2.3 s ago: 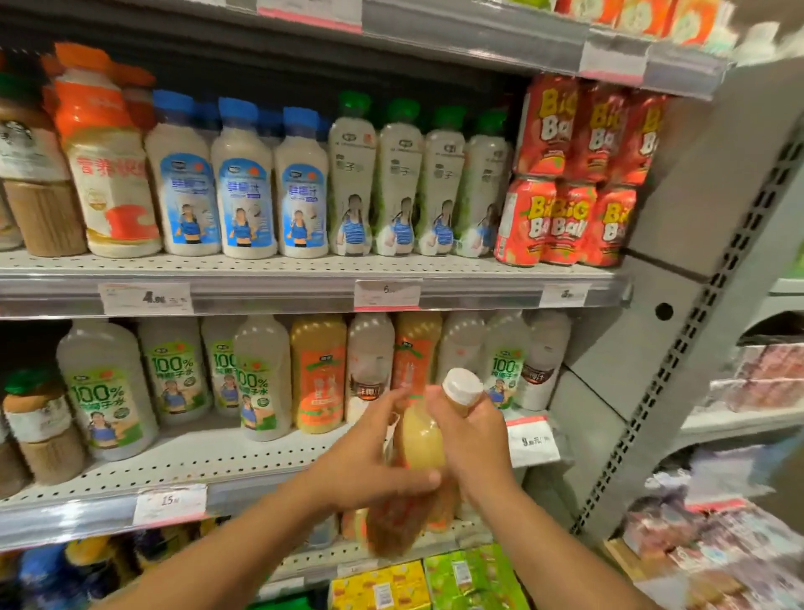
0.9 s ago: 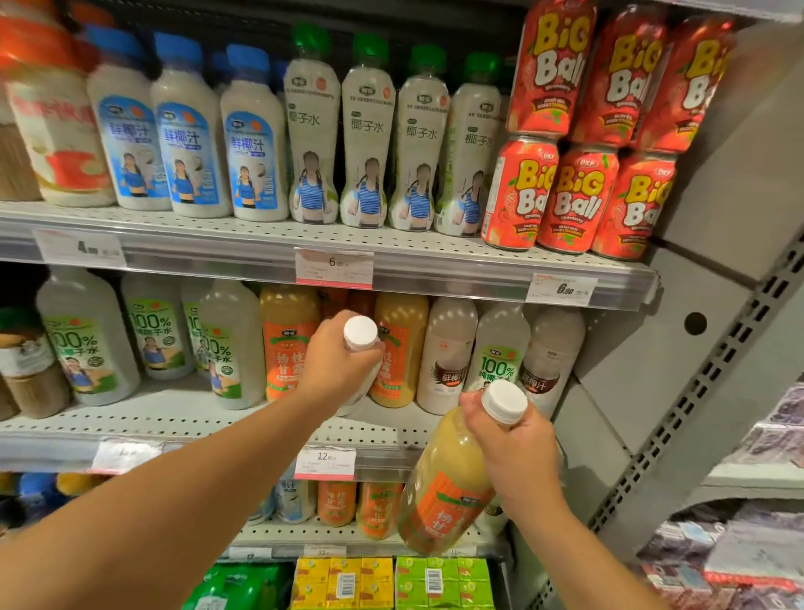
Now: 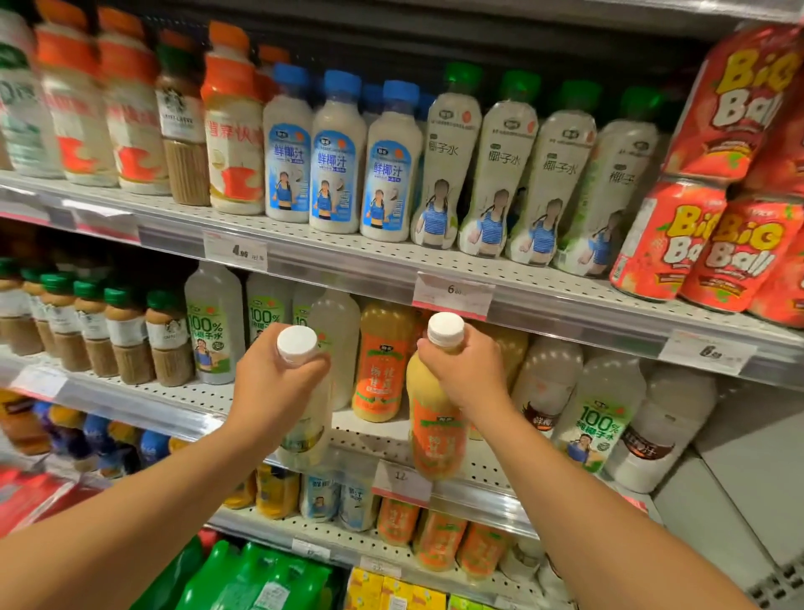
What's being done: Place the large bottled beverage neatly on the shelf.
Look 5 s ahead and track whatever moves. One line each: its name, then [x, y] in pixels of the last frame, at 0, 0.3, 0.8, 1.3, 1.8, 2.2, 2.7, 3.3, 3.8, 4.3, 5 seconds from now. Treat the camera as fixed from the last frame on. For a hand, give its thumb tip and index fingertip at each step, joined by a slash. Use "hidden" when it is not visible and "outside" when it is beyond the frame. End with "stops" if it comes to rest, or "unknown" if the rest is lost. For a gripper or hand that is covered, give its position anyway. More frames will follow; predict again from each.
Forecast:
large yellow juice bottle with orange label: [437, 402] [415, 390] [433, 386] [435, 377] [437, 370] [434, 367] stops
large white coconut milk bottle with white cap: [303, 402] [300, 399] [312, 386] [312, 382] [309, 382] [293, 381] [355, 456] outside outside outside [742, 517]
large coconut water bottle with green cap: [599, 413] [599, 413] [599, 413] [599, 413] [599, 413] [599, 413] [599, 413] [599, 413] [609, 425] [639, 416] [540, 443]
left hand: [327, 355]/[311, 345] [323, 353]/[308, 341] [330, 339]/[316, 327] [333, 339]/[319, 328] [335, 340]/[319, 328] [330, 340]/[313, 332] [409, 396]/[396, 383] [777, 495]/[720, 469] [647, 408]/[625, 418] [669, 449]/[629, 398] [576, 473]/[565, 401]
right hand: [418, 342]/[427, 343] [375, 329]/[392, 344] [453, 349]/[447, 361] [410, 404]/[441, 407] [412, 398]/[448, 403] [413, 410]/[446, 409] [335, 524]/[399, 452] outside/[757, 572] outside/[767, 564] outside/[788, 571] [627, 521]/[691, 485]

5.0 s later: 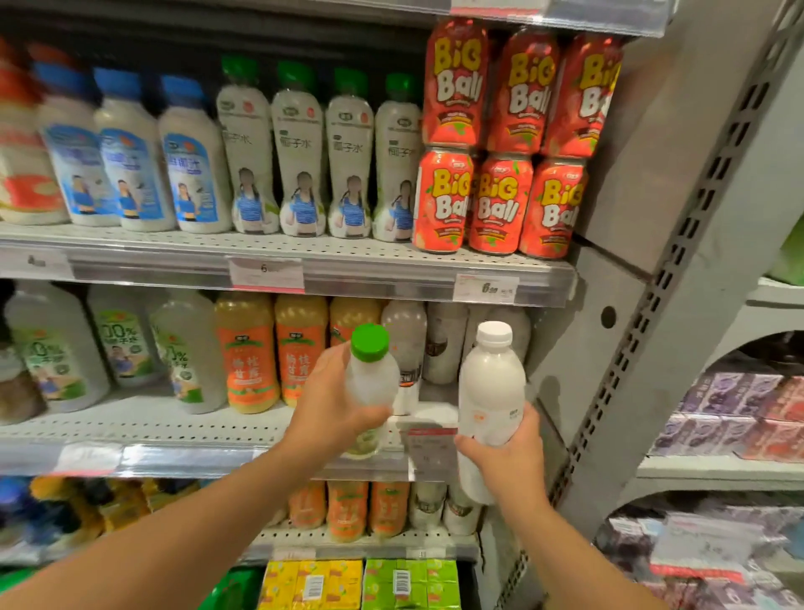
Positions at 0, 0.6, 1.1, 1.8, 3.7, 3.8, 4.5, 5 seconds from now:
large white coconut milk bottle with white cap: [490, 409] [452, 372] [450, 369] [447, 364] [438, 367] stops
large coconut water bottle with green cap: [369, 392] [291, 383] [290, 384] [289, 384] outside outside [101, 372] [118, 365]
left hand: [393, 409]/[373, 349] [314, 389]/[285, 340] [312, 395]/[286, 347] [313, 392]/[287, 342] outside outside outside outside
right hand: [452, 442]/[501, 401] [422, 393]/[462, 368] [418, 409]/[479, 387] [425, 408]/[461, 396] unknown

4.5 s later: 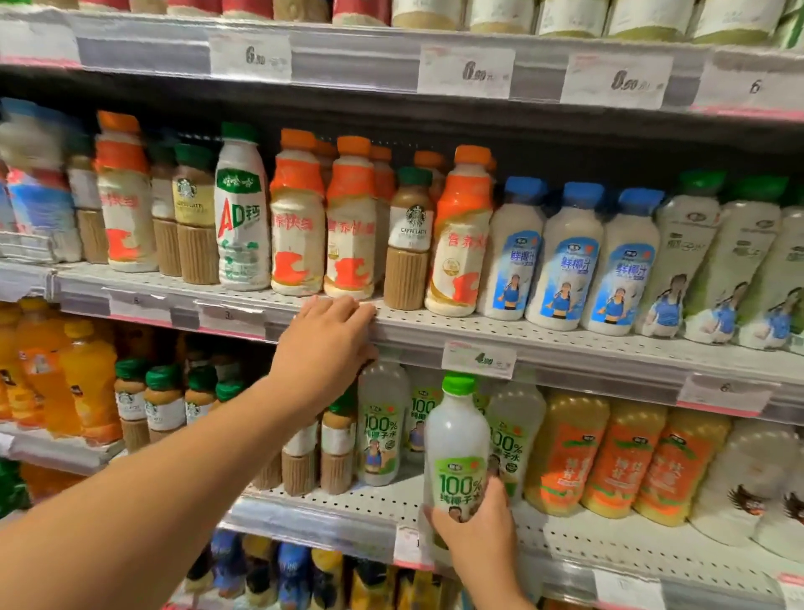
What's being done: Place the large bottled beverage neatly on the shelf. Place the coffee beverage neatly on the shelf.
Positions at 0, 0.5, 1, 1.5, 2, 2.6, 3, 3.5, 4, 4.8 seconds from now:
large coconut water bottle with green cap: [456, 459] [448, 448] [446, 436] [443, 436] [440, 432] [422, 425] stops
Starbucks latte bottle with green cap: [408, 240] [408, 240] [408, 240] [408, 240] [408, 240] [408, 240] [408, 240] [417, 248] [391, 245] [176, 238]
milk drink bottle with orange cap and top: [126, 192] [126, 192] [126, 192] [126, 192] [126, 192] [126, 192] [126, 192] [126, 192] [126, 192] [79, 194]
left hand: [375, 349]/[370, 310] [360, 335]/[366, 312] [368, 335]/[377, 302] [369, 342]/[373, 310] [364, 346]/[377, 303] [231, 321]/[255, 288] [238, 309]/[253, 290] [241, 311]/[256, 292] [226, 297]/[235, 289] [88, 124]/[63, 109]
right hand: [424, 507]/[475, 481] [406, 474]/[462, 457] [420, 481]/[450, 464] [424, 503]/[447, 480] [417, 469]/[423, 464] [394, 333]/[403, 328] [397, 319]/[400, 315] [389, 179]/[416, 170] [346, 196]/[369, 180] [107, 172]/[141, 168]

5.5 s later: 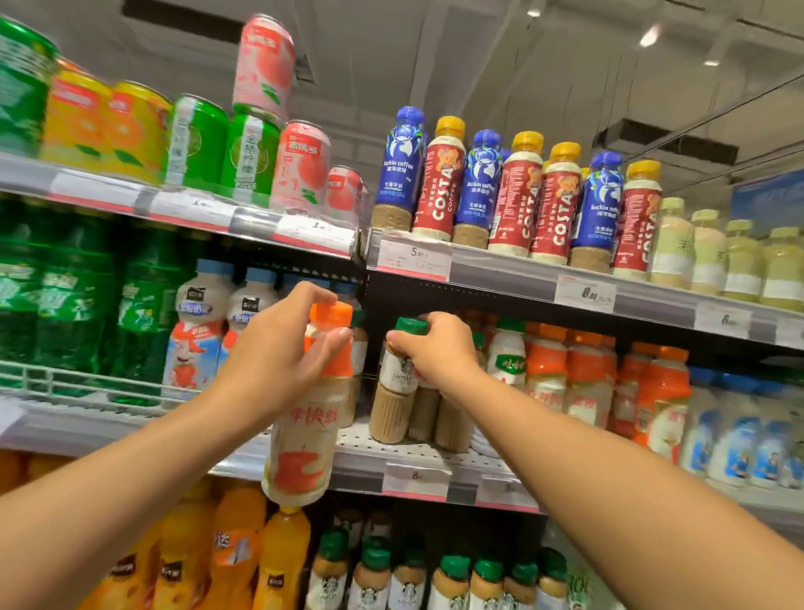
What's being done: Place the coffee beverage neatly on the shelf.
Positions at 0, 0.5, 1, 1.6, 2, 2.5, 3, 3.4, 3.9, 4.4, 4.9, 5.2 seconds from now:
milk drink bottle with orange cap and top: [312, 405] [294, 423] [340, 438] [643, 451] [704, 427] [670, 420] [663, 412] [653, 408] [644, 396] stops
left hand: [348, 328]/[335, 298] [331, 339]/[319, 312] [388, 349]/[375, 319] [624, 368]/[612, 336] [550, 496]/[539, 478] [533, 462]/[535, 450] [530, 464]/[531, 454] [531, 459]/[535, 446] [540, 483]/[528, 469] [561, 441]/[563, 407] [500, 288]/[496, 245] [503, 246]/[493, 226]
right hand: [385, 333]/[409, 327] [374, 324]/[404, 315] [366, 435]/[377, 379] [598, 460]/[618, 410] [666, 440]/[684, 400] [634, 428]/[659, 395] [623, 441]/[650, 419] [621, 441]/[635, 434] [617, 466]/[613, 450] [615, 426]/[604, 408] [596, 291]/[601, 270] [585, 290]/[601, 273]

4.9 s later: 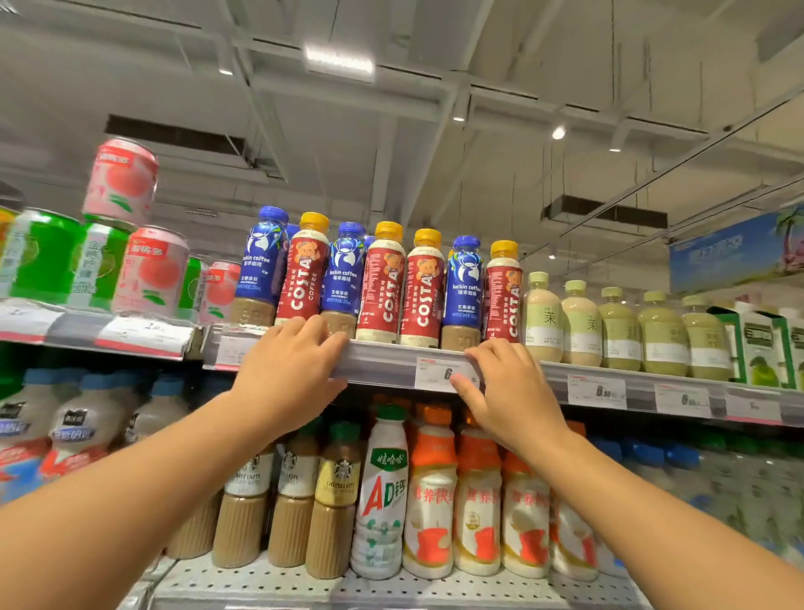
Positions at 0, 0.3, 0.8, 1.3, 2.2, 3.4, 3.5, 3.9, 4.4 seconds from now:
red Costa coffee bottle with yellow cap: [303, 270] [303, 270] [303, 270] [310, 267] [257, 271] [153, 347] [162, 351] [263, 359] [418, 351]
blue Luckin coffee bottle: [462, 293] [462, 293] [462, 293] [462, 293] [435, 247] [308, 282] [307, 281] [303, 275] [303, 275]
left hand: [352, 377]/[348, 332] [351, 333]/[346, 313] [331, 248]/[319, 213] [338, 252]/[336, 196] [299, 243]/[281, 167] [203, 312]/[190, 236] [214, 314]/[203, 236] [298, 323]/[285, 240] [456, 325]/[420, 258]
right hand: [453, 373]/[465, 349] [449, 371]/[465, 352] [445, 366]/[465, 343] [453, 314]/[469, 309] [414, 174]/[435, 165] [301, 216]/[323, 219] [293, 215]/[320, 219] [288, 326]/[290, 282] [374, 383]/[428, 336]

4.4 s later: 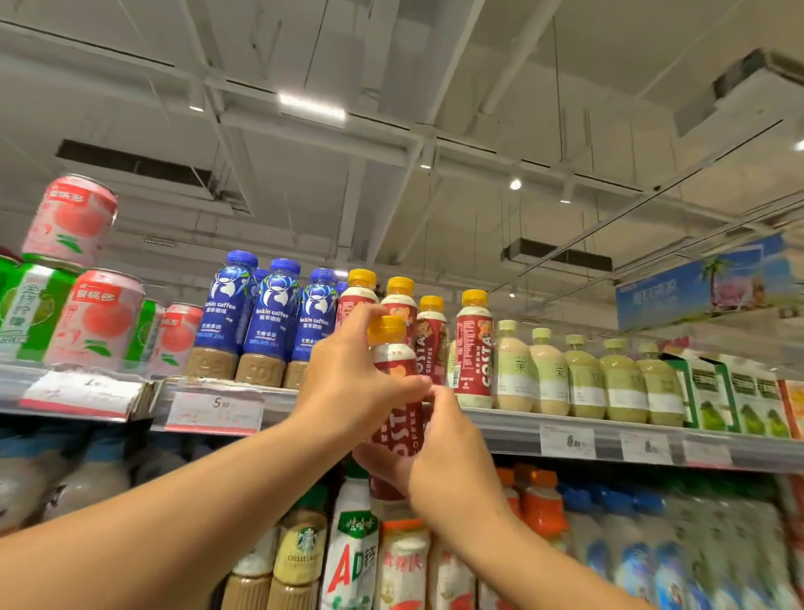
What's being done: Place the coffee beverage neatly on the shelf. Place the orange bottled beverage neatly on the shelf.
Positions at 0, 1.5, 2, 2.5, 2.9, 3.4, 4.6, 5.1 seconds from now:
red Costa coffee bottle with yellow cap: [394, 409] [436, 340] [433, 348] [433, 348] [433, 348] [433, 348] hidden hidden
left hand: [435, 382]/[398, 312] [302, 403]/[311, 391] [306, 416]/[322, 375] outside outside outside outside outside
right hand: [349, 448]/[405, 392] [413, 370]/[448, 351] [425, 415]/[428, 397] outside outside outside outside outside

